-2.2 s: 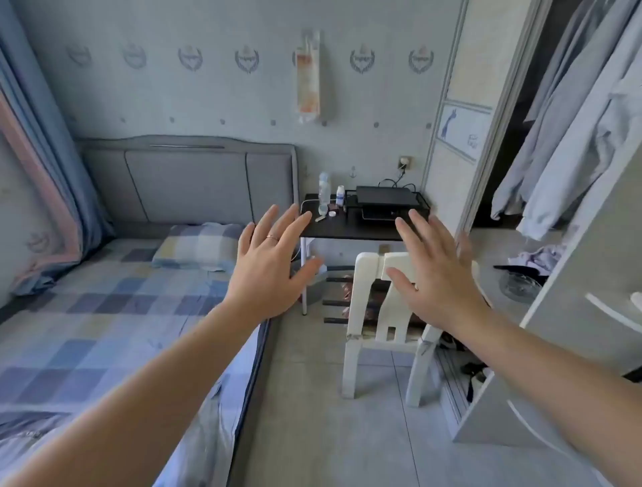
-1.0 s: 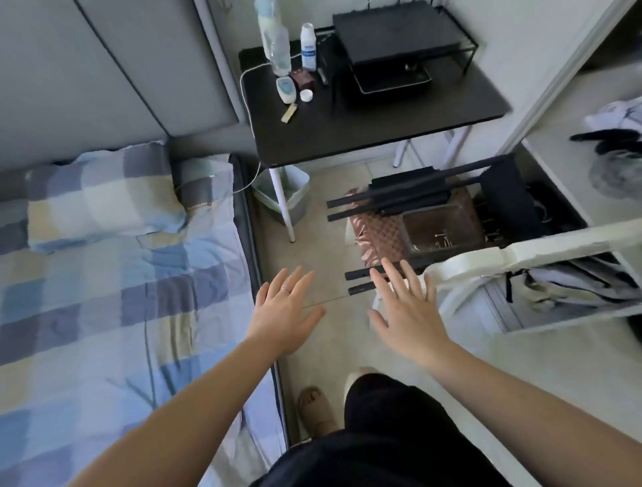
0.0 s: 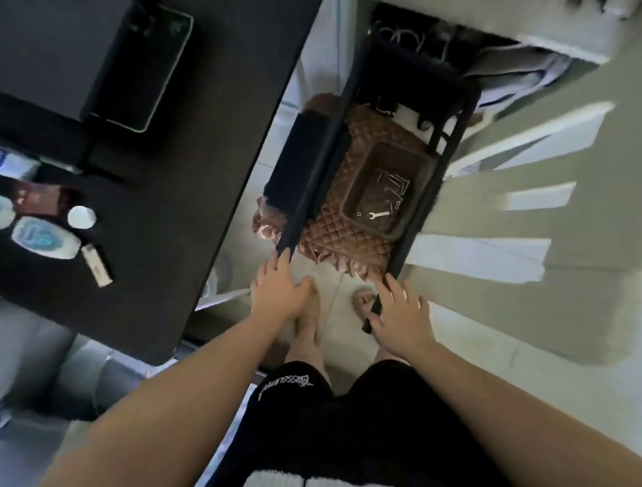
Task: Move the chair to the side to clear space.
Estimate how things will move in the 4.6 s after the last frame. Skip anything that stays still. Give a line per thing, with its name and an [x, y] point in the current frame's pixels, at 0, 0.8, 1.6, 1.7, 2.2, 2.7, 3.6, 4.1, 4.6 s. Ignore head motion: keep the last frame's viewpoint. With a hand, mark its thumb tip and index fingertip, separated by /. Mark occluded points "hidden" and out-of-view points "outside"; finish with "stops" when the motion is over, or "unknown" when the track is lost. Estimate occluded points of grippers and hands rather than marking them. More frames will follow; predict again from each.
black four-legged shelf frame: [409, 85] [405, 84] outside outside outside hidden outside [637, 383] [537, 353]
left hand: [308, 275]/[283, 248] [294, 253]/[281, 263] [271, 277]/[261, 289] [263, 281]/[250, 298] [238, 270]/[189, 330] unknown
right hand: [369, 312]/[377, 279] [379, 291]/[379, 297] [389, 316]/[391, 333] [393, 324]/[395, 344] [536, 368]/[545, 438] unknown

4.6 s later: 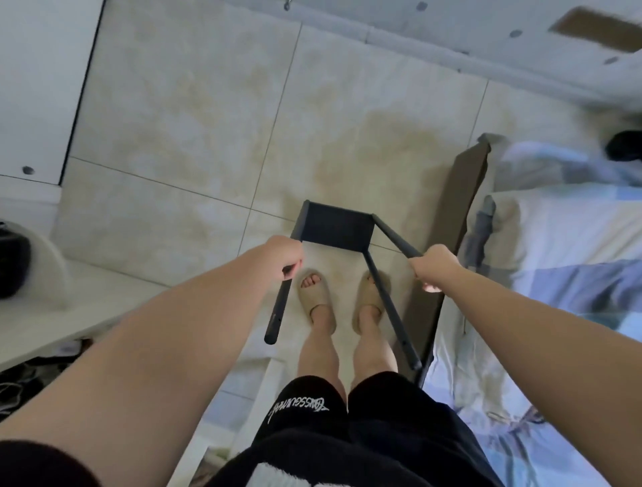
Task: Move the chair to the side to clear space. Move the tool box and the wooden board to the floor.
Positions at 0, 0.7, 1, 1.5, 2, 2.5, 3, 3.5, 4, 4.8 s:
left hand: [296, 262]/[301, 263] [311, 200]/[298, 173] [322, 259]/[302, 217] [300, 419]/[239, 345] outside outside outside outside outside outside
right hand: [414, 265]/[421, 261] [421, 216]/[425, 188] [405, 270]/[411, 225] [348, 380]/[335, 321] outside outside outside outside outside unknown

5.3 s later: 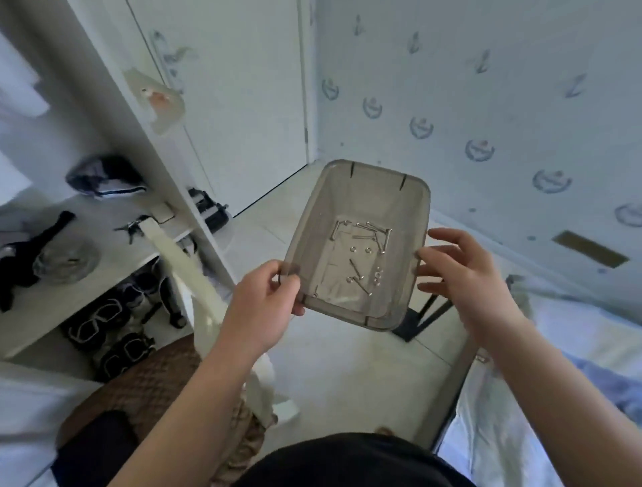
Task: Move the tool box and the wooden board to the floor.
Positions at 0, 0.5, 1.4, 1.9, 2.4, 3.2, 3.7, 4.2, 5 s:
translucent plastic tool box: [356, 244] [466, 335] [397, 355] stops
stack of black notched boards: [95, 450] [95, 450] [95, 450] [95, 450] [95, 450] [95, 450] [95, 450] [95, 450] [101, 473]
left hand: [292, 277]/[304, 277] [406, 320]/[416, 325] [372, 355]/[377, 352] [379, 355]/[369, 344] [395, 350]/[384, 334] [322, 331]/[292, 293] [118, 433]/[79, 403] [146, 481]/[115, 482] outside
right hand: [422, 249]/[424, 233] [506, 328]/[502, 317] [417, 375]/[416, 377] [419, 371]/[427, 370] [436, 361]/[439, 346] [356, 334]/[346, 292] [154, 433]/[128, 393] [162, 466]/[151, 438] outside/[146, 475]

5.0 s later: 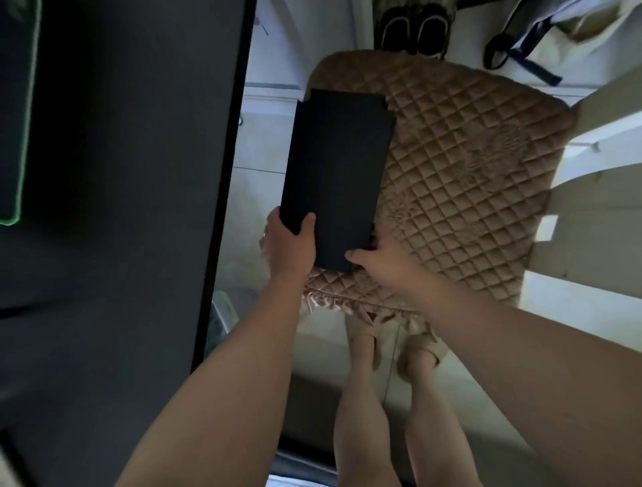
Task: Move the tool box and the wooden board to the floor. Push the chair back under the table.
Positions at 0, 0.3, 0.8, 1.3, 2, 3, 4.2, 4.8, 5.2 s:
stack of black notched boards: [336, 178] [356, 201] [421, 303] hidden hidden outside outside stops
left hand: [309, 213]/[284, 208] [339, 234]/[317, 238] [391, 324]/[352, 321] unknown
right hand: [344, 253]/[359, 225] [394, 242]/[399, 235] [493, 344]/[482, 357] unknown

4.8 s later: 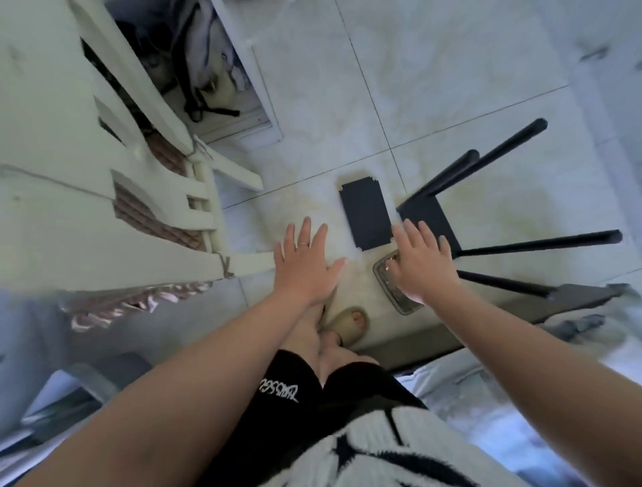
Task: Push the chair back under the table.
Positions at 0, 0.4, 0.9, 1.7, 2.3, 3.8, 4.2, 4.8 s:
white chair with brown cushion: [166, 206] [166, 206] [166, 206] [166, 206] [168, 193] [71, 236] [35, 240] [9, 252]
left hand: [343, 254]/[321, 222] [297, 179]/[246, 89] outside outside/[5, 186] [114, 186]/[136, 222] [20, 240]/[33, 233] outside/[6, 240] outside
right hand: [391, 256]/[398, 220] [373, 202]/[383, 128] outside outside [104, 142]/[98, 154] [18, 202]/[32, 193] outside outside

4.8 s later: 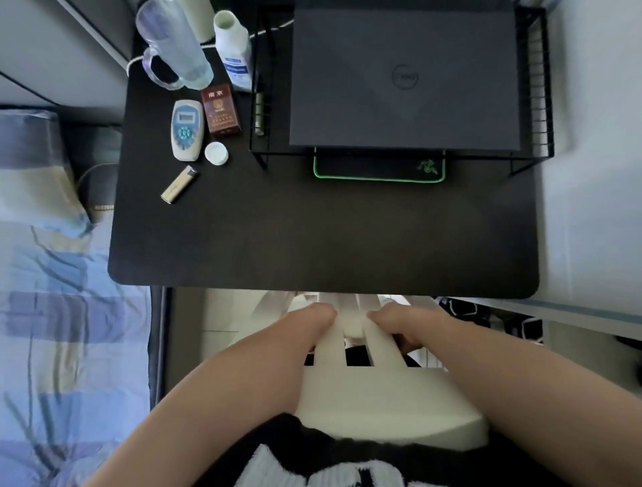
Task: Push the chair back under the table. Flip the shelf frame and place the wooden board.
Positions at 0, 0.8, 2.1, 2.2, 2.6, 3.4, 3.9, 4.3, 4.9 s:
white chair with brown cushion: [349, 311] [331, 320] [331, 320] [331, 320] [331, 320] hidden hidden hidden hidden
left hand: [333, 314]/[333, 326] [332, 315]/[314, 324] outside outside outside outside outside outside outside
right hand: [371, 313]/[373, 327] [377, 291]/[378, 275] outside outside outside outside outside outside outside

